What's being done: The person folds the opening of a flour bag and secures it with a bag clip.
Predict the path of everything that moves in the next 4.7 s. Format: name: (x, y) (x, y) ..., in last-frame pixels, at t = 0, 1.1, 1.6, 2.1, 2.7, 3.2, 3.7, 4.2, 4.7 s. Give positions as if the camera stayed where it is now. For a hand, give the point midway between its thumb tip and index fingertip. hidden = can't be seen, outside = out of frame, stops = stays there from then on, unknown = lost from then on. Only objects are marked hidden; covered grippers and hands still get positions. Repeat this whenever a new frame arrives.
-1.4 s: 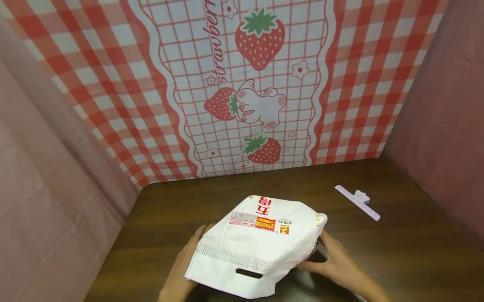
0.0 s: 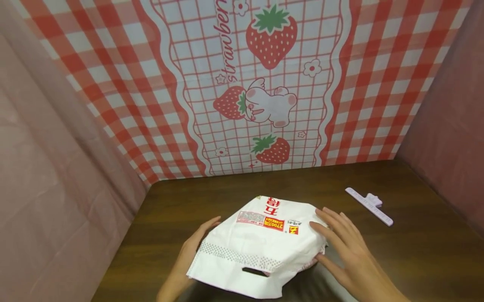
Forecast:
white flour bag: (262, 243) (267, 236) (276, 235) (276, 228) (276, 216) stops
left hand: (225, 231) (228, 223) (233, 214) (236, 203) (234, 198) (229, 195) (230, 196) (227, 196) (231, 202)
right hand: (317, 239) (326, 224) (332, 212) (335, 203) (335, 199) (334, 200) (313, 185) stops

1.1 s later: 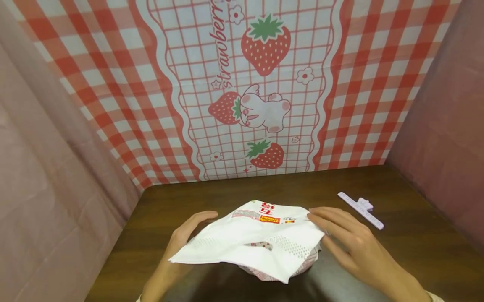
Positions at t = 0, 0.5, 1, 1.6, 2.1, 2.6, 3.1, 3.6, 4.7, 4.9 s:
white flour bag: (261, 239) (270, 238) (270, 231) (270, 219) stops
left hand: (222, 227) (228, 218) (231, 206) (228, 201) (224, 198) (225, 199) (222, 199) (225, 205) (219, 198) (209, 188)
right hand: (319, 226) (324, 215) (327, 206) (327, 202) (326, 203) (306, 189) (309, 188) (309, 190) stops

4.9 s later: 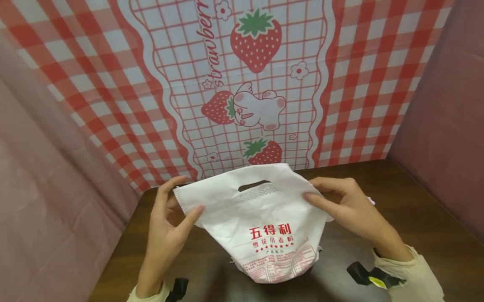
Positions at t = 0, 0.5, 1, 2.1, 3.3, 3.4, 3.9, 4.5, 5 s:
left hand: (200, 192) (212, 196) (282, 186) (266, 189) (259, 189) (259, 189) (255, 197) (256, 207) (253, 199)
right hand: (306, 194) (308, 195) (307, 198) (305, 212) (325, 213) (325, 213) (317, 218) (305, 219) (305, 215)

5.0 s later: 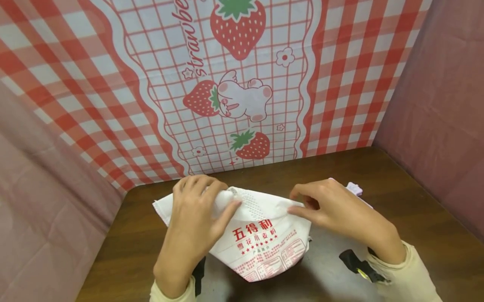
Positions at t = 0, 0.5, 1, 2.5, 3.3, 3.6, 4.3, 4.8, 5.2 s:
right hand: (294, 209) (306, 213) (308, 211) (342, 176) (351, 185) (354, 188) (352, 185) (349, 184) (347, 183)

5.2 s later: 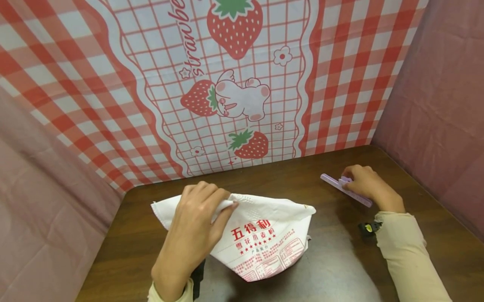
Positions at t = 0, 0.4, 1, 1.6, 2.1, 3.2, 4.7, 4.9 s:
purple bag clip: (346, 188) (343, 187) (335, 181) (331, 178) (324, 172) (311, 171) (288, 184) (283, 184)
right hand: (345, 182) (342, 179) (335, 175) (332, 174) (328, 172) (321, 174) (304, 189) (298, 189)

